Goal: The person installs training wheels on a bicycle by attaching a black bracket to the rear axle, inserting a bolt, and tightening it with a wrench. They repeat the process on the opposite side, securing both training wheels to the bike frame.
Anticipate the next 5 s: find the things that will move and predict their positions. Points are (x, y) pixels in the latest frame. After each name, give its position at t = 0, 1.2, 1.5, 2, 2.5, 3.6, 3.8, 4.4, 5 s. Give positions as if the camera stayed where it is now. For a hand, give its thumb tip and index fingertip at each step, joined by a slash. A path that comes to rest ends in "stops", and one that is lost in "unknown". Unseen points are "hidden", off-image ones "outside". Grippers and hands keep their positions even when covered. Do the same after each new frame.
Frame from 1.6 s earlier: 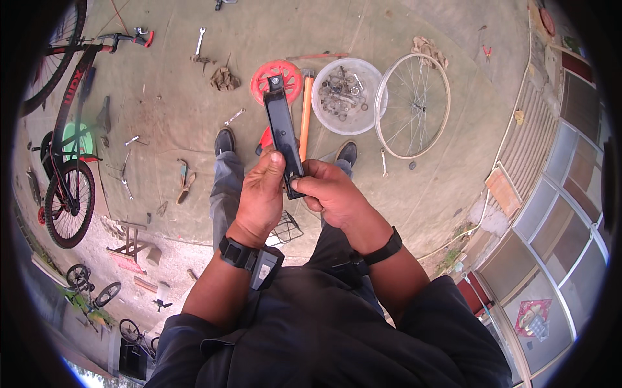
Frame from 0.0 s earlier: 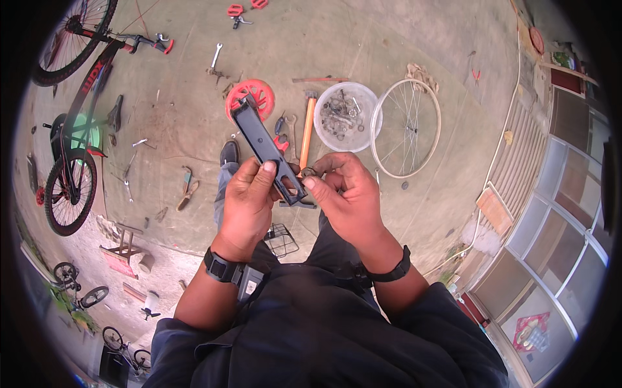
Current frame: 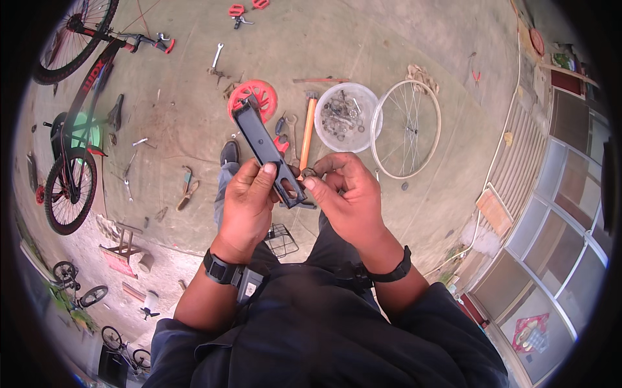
red training wheel with black bracket: (253, 124) (229, 136) (223, 136) (213, 130) (209, 132) (207, 143) (204, 146) (203, 152) (202, 160)
dark metal axle washer: (308, 174) (275, 178) (273, 173) (269, 176) (261, 176) (253, 198) (253, 200) (252, 209) (246, 213)
left hand: (269, 164)/(284, 157) (248, 190)/(257, 172) (249, 192)/(254, 165) (250, 186)/(247, 151) (241, 181)/(239, 151) (238, 195)/(236, 161) (236, 197)/(234, 161) (238, 209)/(232, 167) (233, 220)/(232, 178)
right hand: (310, 182)/(317, 168) (278, 187)/(285, 169) (282, 181)/(281, 163) (279, 182)/(271, 166) (273, 183)/(264, 162) (263, 208)/(249, 185) (265, 210)/(253, 189) (266, 216)/(247, 195) (258, 220)/(242, 199)

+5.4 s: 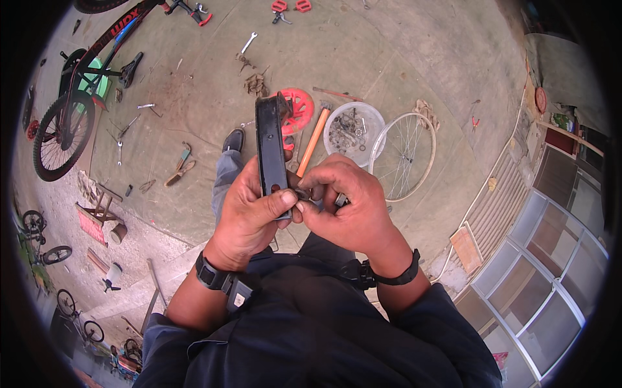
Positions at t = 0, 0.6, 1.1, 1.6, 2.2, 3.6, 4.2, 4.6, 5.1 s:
red training wheel with black bracket: (272, 130) (270, 123) (261, 121) (237, 146) (91, 174) (76, 200) (77, 192) stops
dark metal axle washer: (302, 194) (310, 203) (310, 199) (284, 194) (90, 168) (82, 141) (82, 141) hidden hidden
left hand: (292, 193)/(290, 155) (294, 192)/(287, 150) (283, 181)/(282, 143) (273, 190)/(266, 169) (101, 189)/(106, 180) (71, 204)/(80, 201) (70, 198)/(78, 195) stops
right hand: (302, 204)/(308, 185) (301, 206)/(317, 195) (303, 203)/(324, 194) (289, 199)/(287, 182) (89, 170)/(91, 161) (81, 141)/(83, 139) stops

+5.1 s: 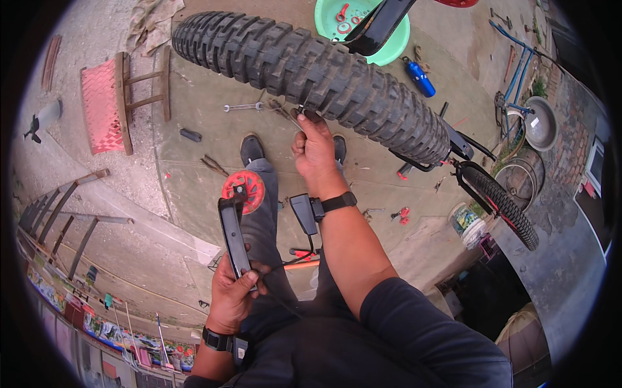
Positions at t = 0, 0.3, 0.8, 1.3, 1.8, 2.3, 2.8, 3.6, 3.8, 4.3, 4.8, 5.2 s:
red training wheel with black bracket: (230, 212) (230, 212) (232, 212) (235, 211) (272, 177) (306, 172) (345, 186) (342, 190) (337, 199) (314, 249) (304, 244) (318, 240)
small silver axle nut: hidden hidden hidden hidden (307, 169) hidden hidden (292, 234) hidden hidden hidden hidden
left hand: (255, 272)/(246, 245) (254, 273)/(246, 247) (254, 273)/(246, 247) (257, 268)/(248, 243) (285, 223)/(283, 209) (316, 228)/(313, 212) (321, 227)/(325, 214) (289, 233)/(294, 227) (263, 213)/(288, 217) (257, 261)/(276, 264) (319, 279)/(308, 271) (330, 282)/(312, 277)
right hand: (302, 118)/(305, 119) (301, 117)/(304, 119) (310, 115)/(309, 124) (306, 113)/(301, 118) (311, 159)/(300, 161) (309, 186)/(290, 198) (348, 197)/(327, 204) (355, 215)/(342, 227) (370, 244)/(353, 256) (379, 266)/(351, 262) (347, 260)/(327, 219) (335, 277)/(324, 240)

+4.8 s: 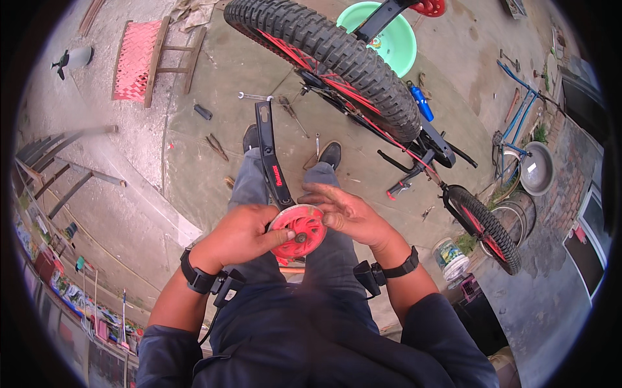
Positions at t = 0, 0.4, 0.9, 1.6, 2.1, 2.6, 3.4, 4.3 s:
red training wheel with black bracket: (284, 199) (297, 203) (295, 221) (325, 180) (325, 154) (326, 141) stops
small silver axle nut: hidden hidden hidden hidden (279, 148) hidden hidden (304, 96)
left hand: (290, 236)/(281, 228) (300, 245)/(284, 237) (307, 256)/(294, 245) (268, 162)/(276, 164) (280, 144)/(287, 139) (290, 120)/(295, 119) (302, 97)/(308, 99) (305, 97)/(305, 96)
right hand: (320, 218)/(309, 185) (306, 244)/(302, 209) (314, 253)/(305, 227) (327, 238)/(328, 207) (321, 205)/(324, 176) (319, 196)/(323, 163) (318, 197)/(327, 163) (313, 202)/(321, 168)

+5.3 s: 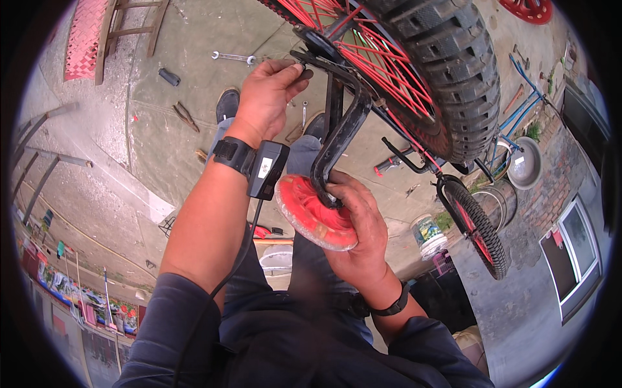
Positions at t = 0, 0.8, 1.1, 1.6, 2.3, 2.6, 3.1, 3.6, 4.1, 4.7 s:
red training wheel with black bracket: (337, 145) (335, 145) (332, 144) (335, 147) (336, 150) (335, 149) (333, 148) (332, 149) (333, 151) (314, 156)
left hand: (296, 64)/(295, 62) (295, 63)/(301, 72) (295, 65)/(305, 73) stops
right hand: (312, 226)/(330, 185) (313, 226)/(328, 186) (313, 225)/(327, 185) (313, 229)/(328, 188) (311, 230)/(328, 193) (310, 231)/(327, 193) (306, 230)/(325, 192) (305, 230)/(326, 192) (306, 231)/(325, 193) (290, 234)/(302, 195)

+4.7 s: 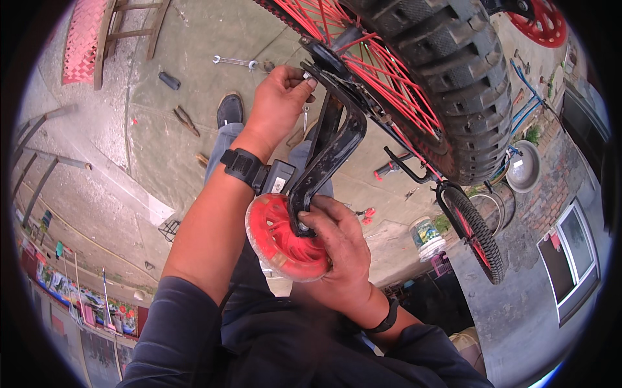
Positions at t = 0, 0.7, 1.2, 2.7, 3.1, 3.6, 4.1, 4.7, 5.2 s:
red training wheel with black bracket: (319, 173) (293, 183) (277, 190) (224, 159) (270, 186) (265, 187) (266, 186) (264, 191) (249, 214)
left hand: (308, 77)/(312, 81) (293, 79)/(301, 85) (278, 77)/(290, 80) (204, 166)/(233, 154) (253, 107)/(276, 105) (248, 114)/(271, 113) (261, 101)/(283, 103) (255, 93)/(279, 94) (255, 71)/(279, 77)
right hand: (294, 248)/(308, 213) (273, 256)/(286, 213) (262, 261)/(279, 213) (234, 154)/(246, 156) (276, 165)/(273, 148) (267, 168)/(271, 150) (268, 170)/(272, 158) (268, 170)/(265, 151) (259, 171)/(252, 161)

